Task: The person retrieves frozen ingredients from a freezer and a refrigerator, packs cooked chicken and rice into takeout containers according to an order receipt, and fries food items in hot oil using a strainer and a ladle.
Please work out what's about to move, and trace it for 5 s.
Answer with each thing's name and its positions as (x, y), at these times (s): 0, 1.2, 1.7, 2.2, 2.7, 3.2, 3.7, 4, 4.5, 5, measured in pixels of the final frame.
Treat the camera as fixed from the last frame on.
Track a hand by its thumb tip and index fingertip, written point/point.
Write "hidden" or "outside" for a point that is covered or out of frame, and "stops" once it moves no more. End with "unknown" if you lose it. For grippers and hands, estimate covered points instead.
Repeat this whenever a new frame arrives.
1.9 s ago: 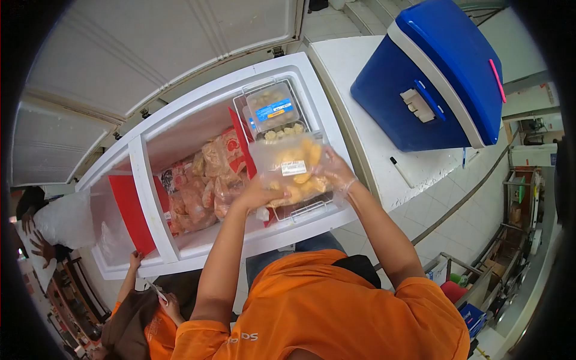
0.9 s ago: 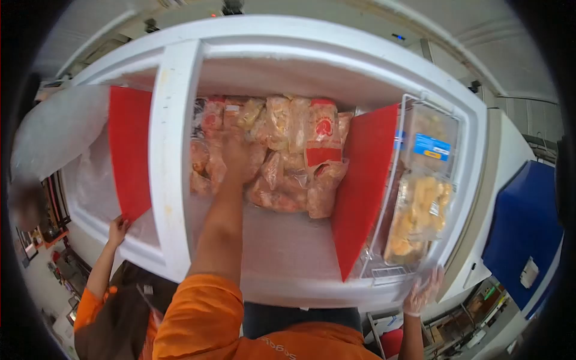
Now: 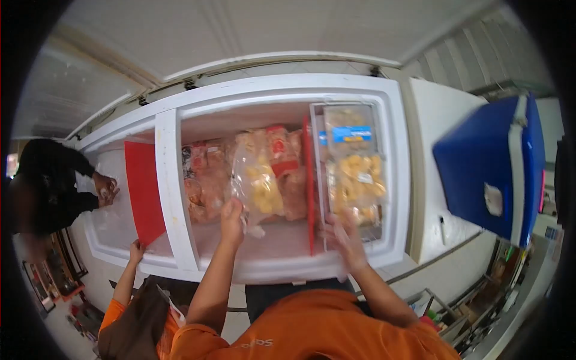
clear bag of yellow nuggets: (256, 184) (345, 242) (352, 133) (348, 131) (348, 131) (348, 131) (348, 131) hidden hidden hidden
white chest freezer lid: (234, 31) (234, 31) (234, 31) (234, 31) outside outside (238, 339) (269, 324) (259, 316) outside
left hand: (238, 198)/(243, 205) (296, 264)/(295, 251) (267, 317)/(266, 310) (268, 322)/(275, 320) (272, 331)/(272, 330) (294, 357)/(293, 354) (268, 345)/(264, 342) (273, 353)/(270, 350) (248, 359)/(248, 356) outside
right hand: (337, 228)/(338, 214) (385, 213)/(375, 212) (373, 140)/(389, 124) (418, 48)/(436, 6) unknown

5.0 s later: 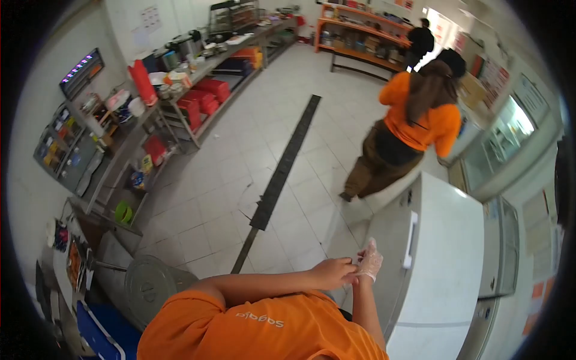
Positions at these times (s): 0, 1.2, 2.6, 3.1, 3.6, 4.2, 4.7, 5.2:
left hand: (352, 279)/(350, 275) (280, 101)/(281, 101) (288, 35)/(289, 36) (288, 30)/(289, 30) (296, 21)/(296, 21) (306, 16)/(307, 16) (310, 22)/(310, 22) (316, 20)/(316, 18)
right hand: (370, 243)/(361, 255) (279, 98)/(280, 92) (289, 32)/(291, 33) (289, 26)/(290, 26) (296, 18)/(296, 18) (307, 15)/(308, 15) (314, 15)/(314, 15) (319, 14)/(320, 14)

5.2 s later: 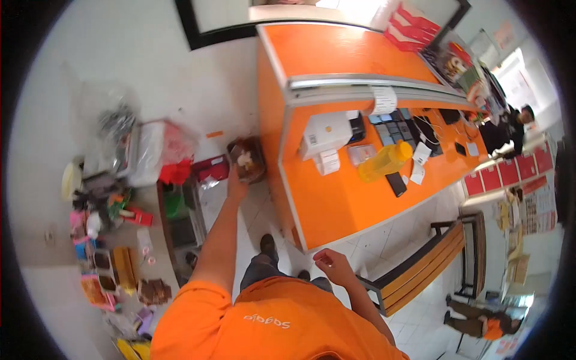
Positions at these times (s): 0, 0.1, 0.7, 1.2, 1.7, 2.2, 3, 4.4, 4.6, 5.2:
white paper receipt: (384, 99) (384, 99) (384, 99) (384, 99) (384, 99) (382, 100) (365, 24) outside hidden hidden
left hand: (248, 180)/(237, 165) (251, 182)/(239, 169) (294, 191)/(288, 191) (317, 197)/(295, 191) (316, 193)/(291, 194) (309, 200)/(284, 200) (313, 194)/(290, 195) (310, 189)/(289, 191) (311, 192)/(290, 193) (324, 203)/(309, 193)
right hand: (317, 263)/(317, 259) (320, 256)/(319, 252) (400, 180)/(398, 174) (404, 114)/(406, 108) (400, 109)/(405, 108) (399, 115)/(402, 111) (371, 22)/(367, 1) outside outside (432, 172)/(433, 154)

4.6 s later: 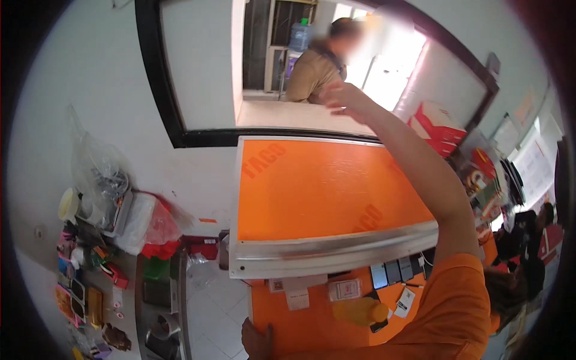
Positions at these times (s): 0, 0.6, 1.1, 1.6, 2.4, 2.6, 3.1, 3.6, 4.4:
yellow plastic bottle: (360, 311) (360, 311) (347, 314) (277, 327) stops
long printed receipt: hidden hidden (345, 260) (345, 260) (365, 276) (392, 294) (384, 334) (354, 344) (348, 345)
left hand: (270, 327)/(250, 321) (280, 340)/(265, 330) (319, 348)/(311, 324) (293, 336)/(282, 325) (349, 301)/(346, 282) (350, 300)/(346, 282) (371, 320)/(360, 310) (351, 336)/(358, 330) (351, 356)/(354, 350)
right hand: (328, 95)/(324, 93) (400, 343)/(410, 323) (339, 332)/(358, 305) (342, 275)/(349, 256) (371, 297)/(370, 288) (386, 308)/(390, 301) (385, 351)/(382, 345) (358, 359)/outside outside

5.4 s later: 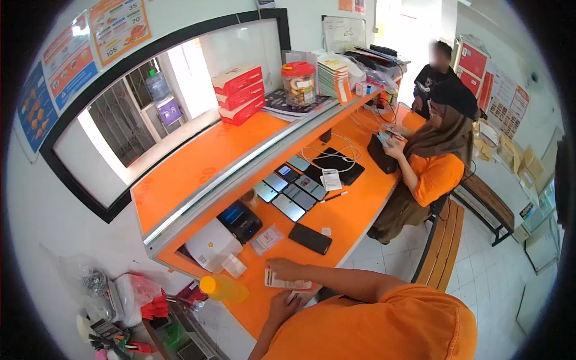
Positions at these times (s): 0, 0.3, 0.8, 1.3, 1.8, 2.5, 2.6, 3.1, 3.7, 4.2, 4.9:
long printed receipt: (286, 280) (254, 201) (241, 184) (238, 184) (243, 203) hidden hidden hidden hidden hidden hidden
short printed order slip: (293, 297) (279, 298) (275, 292) (280, 295) (267, 326) outside hidden hidden hidden hidden hidden
left hand: (300, 298)/(295, 293) (278, 297)/(269, 296) (275, 302)/(272, 301) (279, 302)/(264, 292) (267, 337)/(243, 342) unknown
right hand: (274, 276)/(267, 264) (256, 198)/(250, 183) (249, 188)/(244, 172) (253, 208)/(248, 177) (276, 329)/(262, 310) outside unknown

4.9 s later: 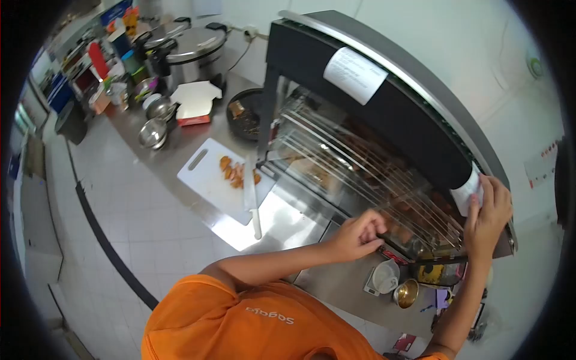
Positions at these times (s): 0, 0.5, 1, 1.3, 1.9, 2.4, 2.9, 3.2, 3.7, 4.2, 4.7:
red and white paper takeout box: hidden hidden hidden hidden hidden (140, 39) (140, 39) (139, 32) (138, 22) (88, 77) (84, 122)
left hand: (378, 243)/(379, 225) (204, 296)/(199, 293) (174, 308)/(176, 306) (141, 299)/(144, 297) (101, 247)/(105, 248) (77, 187)/(77, 194) (76, 155)/(78, 158) (79, 153)/(81, 156) (77, 140)/(78, 141) (79, 79)/(84, 75) (79, 108)/(86, 107)
right hand: (480, 197)/(488, 176) (443, 218)/(461, 198) (179, 289)/(180, 279) (151, 277)/(155, 269) (102, 174)/(110, 177) (80, 126)/(84, 126) (142, 26)/(145, 22) (147, 28)/(148, 24) (139, 13)/(142, 11) (81, 74)/(81, 71) (76, 106)/(79, 99)

